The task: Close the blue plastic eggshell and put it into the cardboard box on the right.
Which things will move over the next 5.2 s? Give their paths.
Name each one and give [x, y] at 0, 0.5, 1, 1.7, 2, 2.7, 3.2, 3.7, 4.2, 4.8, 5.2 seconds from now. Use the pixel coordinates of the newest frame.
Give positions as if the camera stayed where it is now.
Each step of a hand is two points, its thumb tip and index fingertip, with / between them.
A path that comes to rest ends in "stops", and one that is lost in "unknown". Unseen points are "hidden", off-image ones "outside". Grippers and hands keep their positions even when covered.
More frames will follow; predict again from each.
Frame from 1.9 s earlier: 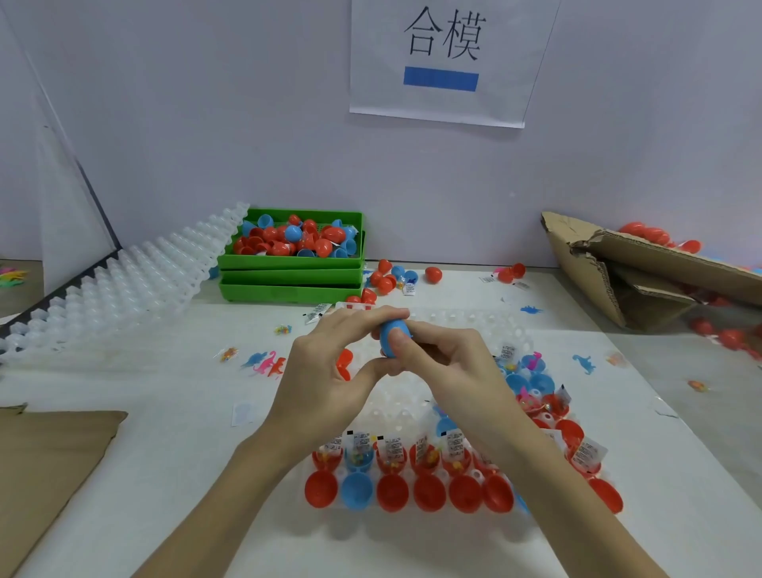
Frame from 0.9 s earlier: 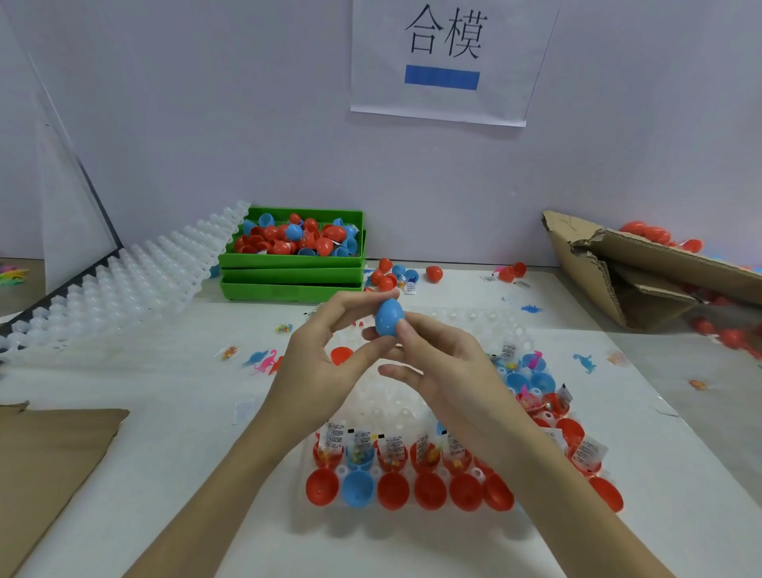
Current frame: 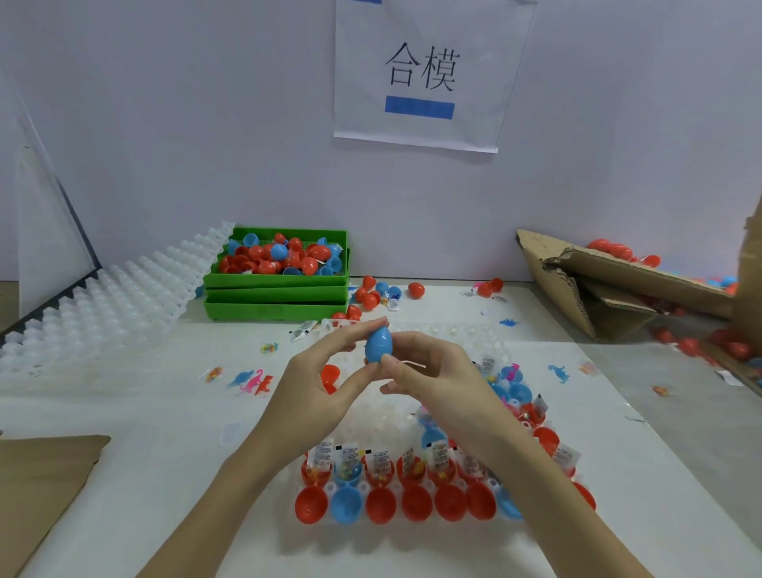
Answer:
blue plastic eggshell: [379, 346] [561, 205] hidden hidden hidden hidden hidden hidden hidden hidden hidden
blue plastic eggshell: [495, 385] [495, 385] [495, 385] [495, 385] [495, 385] [500, 364] [409, 377] [391, 353] [386, 344] [381, 344] [379, 347]
left hand: [384, 365]/[384, 317] [347, 334]/[362, 319] [340, 340]/[359, 352] [340, 341]/[356, 357] [342, 345]/[357, 361] [342, 346]/[357, 360] [425, 414]/[402, 370] [395, 373]/[387, 337] [383, 357]/[387, 320] [378, 351]/[370, 320] [380, 353]/[376, 326]
right hand: [383, 352]/[370, 337] [509, 207]/[500, 212] [483, 346]/[471, 347] [505, 347]/[483, 342] [492, 358]/[478, 353] [503, 340]/[488, 331] [418, 350]/[411, 343] [407, 334]/[404, 334] [415, 329]/[402, 319] [401, 349]/[400, 331] [388, 357]/[388, 330]

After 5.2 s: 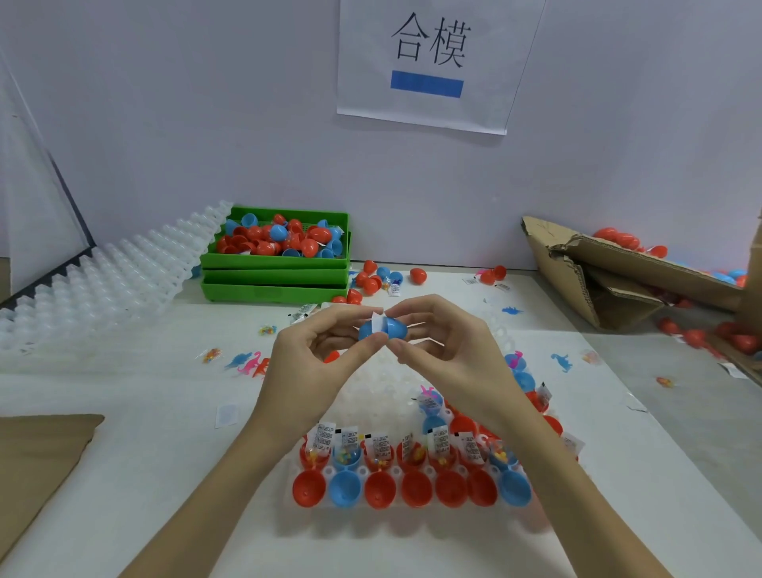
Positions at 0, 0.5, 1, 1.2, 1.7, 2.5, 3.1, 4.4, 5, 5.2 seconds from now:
blue plastic eggshell: [382, 329] [385, 329] [386, 329] [388, 325] [383, 325] [383, 321] [382, 327] [403, 339] [397, 336] [395, 338]
left hand: [380, 337]/[377, 309] [363, 331]/[373, 309] [366, 338]/[374, 312] [378, 344]/[378, 308] [370, 337]/[368, 310] [378, 340]/[371, 299] [382, 343]/[366, 307] [392, 356]/[387, 316] [381, 349]/[376, 313] [389, 354]/[379, 316]
right hand: [389, 341]/[389, 314] [380, 340]/[385, 311] [380, 339]/[383, 311] [387, 335]/[390, 306] [381, 338]/[387, 310] [387, 332]/[385, 305] [397, 329]/[383, 303] [380, 339]/[377, 340] [372, 341]/[380, 334] [371, 343]/[378, 336]

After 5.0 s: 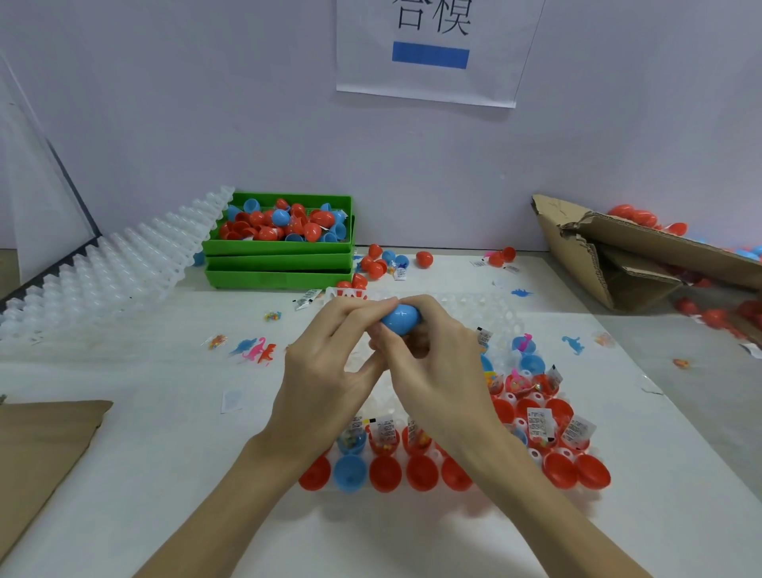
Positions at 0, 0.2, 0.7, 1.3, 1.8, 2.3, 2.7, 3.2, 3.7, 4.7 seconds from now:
blue plastic eggshell: [400, 318] [398, 320] [384, 309] [390, 306] [383, 298] [383, 296] [382, 299] [383, 301] [387, 303] [379, 296]
left hand: [384, 332]/[378, 296] [392, 337]/[381, 298] [376, 301]/[377, 297] [381, 306]/[385, 291] [384, 319]/[368, 274] [380, 318]/[366, 273] [379, 318]/[368, 273] [374, 316]/[378, 276] [379, 318]/[381, 280] [365, 304]/[371, 267]
right hand: [374, 324]/[382, 316] [373, 326]/[381, 319] [366, 331]/[385, 274] [384, 322]/[393, 279] [402, 306]/[399, 275] [403, 304]/[399, 277] [397, 309]/[395, 275] [402, 306]/[396, 288] [403, 304]/[397, 289] [396, 299]/[385, 282]

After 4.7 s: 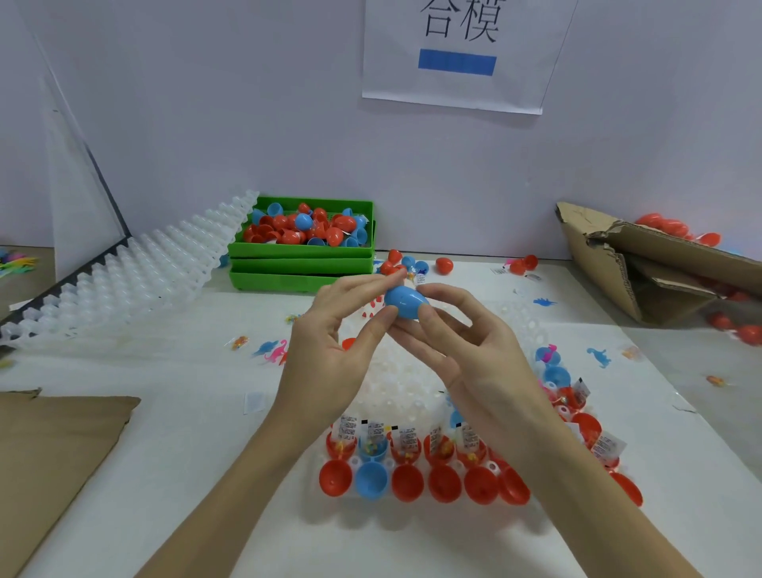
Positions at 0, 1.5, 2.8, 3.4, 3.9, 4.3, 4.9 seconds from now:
blue plastic eggshell: [406, 303] [408, 309] [400, 318] [399, 318] [413, 328] [406, 324] [403, 313]
left hand: [390, 311]/[398, 273] [407, 329]/[406, 278] [416, 311]/[419, 295] [406, 307]/[418, 302] [407, 311]/[416, 313] [398, 305]/[415, 311] [405, 333]/[411, 290]
right hand: [424, 307]/[411, 289] [431, 305]/[387, 290] [415, 311]/[370, 313] [416, 311]/[371, 309] [392, 346]/[412, 300] [394, 339]/[406, 299] [416, 314]/[391, 303]

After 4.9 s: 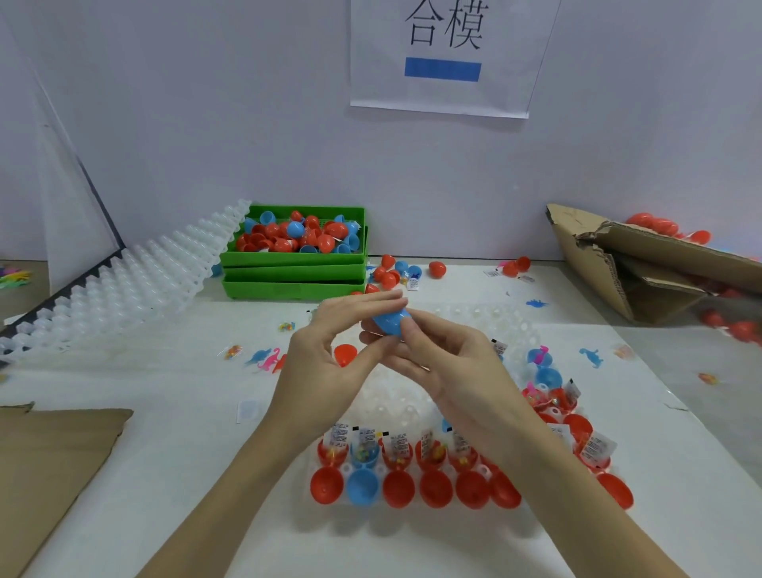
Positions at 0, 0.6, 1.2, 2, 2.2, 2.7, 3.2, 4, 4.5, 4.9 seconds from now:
blue plastic eggshell: [391, 319] [393, 321] [564, 180] hidden hidden hidden hidden hidden hidden hidden
blue plastic eggshell: [498, 354] [498, 354] [498, 354] [496, 369] [498, 356] [416, 362] [397, 334] [387, 335] [381, 330] [379, 324]
left hand: [393, 339]/[398, 297] [398, 341]/[401, 301] [364, 315]/[382, 315] [364, 313]/[384, 340] [368, 318]/[386, 344] [428, 378]/[421, 347] [402, 352]/[400, 324] [398, 341]/[398, 323] [380, 327]/[384, 312] [379, 322]/[381, 303]
right hand: [403, 320]/[379, 309] [410, 316]/[368, 321] [566, 189]/[535, 186] [487, 347]/[483, 344] [493, 329]/[492, 327] [418, 321]/[418, 331] [426, 307]/[419, 310] [404, 323]/[407, 315] [406, 320]/[400, 315] [403, 314]/[394, 308]

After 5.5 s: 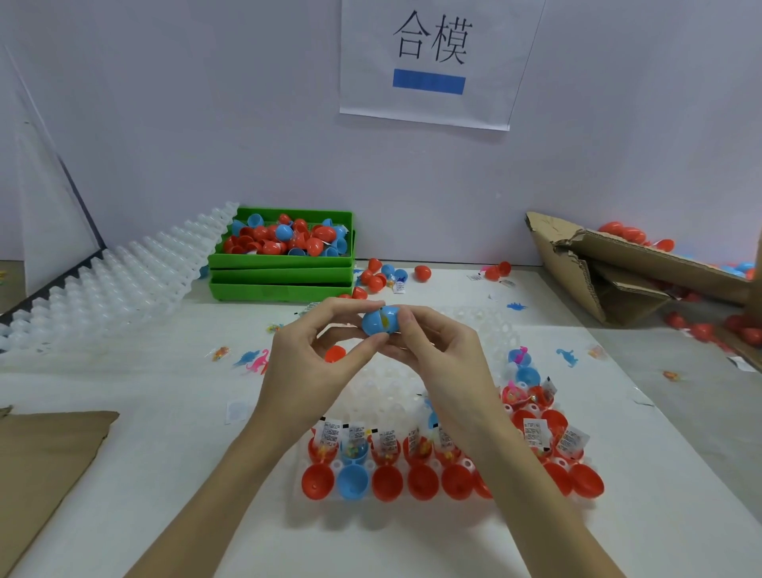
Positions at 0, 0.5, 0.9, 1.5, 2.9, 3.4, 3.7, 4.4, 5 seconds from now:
blue plastic eggshell: [381, 321] [381, 317] [380, 317] [381, 320] [389, 332] [390, 333] [391, 334] [391, 333] [376, 317]
left hand: [382, 338]/[376, 303] [377, 336]/[372, 295] [378, 336]/[371, 298] [378, 338]/[371, 302] [376, 351]/[377, 313] [377, 351]/[377, 315] [379, 353]/[380, 314] [383, 355]/[382, 319] [373, 332]/[368, 289]
right hand: [402, 311]/[382, 307] [393, 310]/[383, 299] [395, 309]/[388, 290] [372, 327]/[368, 312] [373, 331]/[374, 343] [372, 333]/[372, 345] [370, 332]/[365, 341] [370, 331]/[367, 334] [398, 311]/[373, 309]

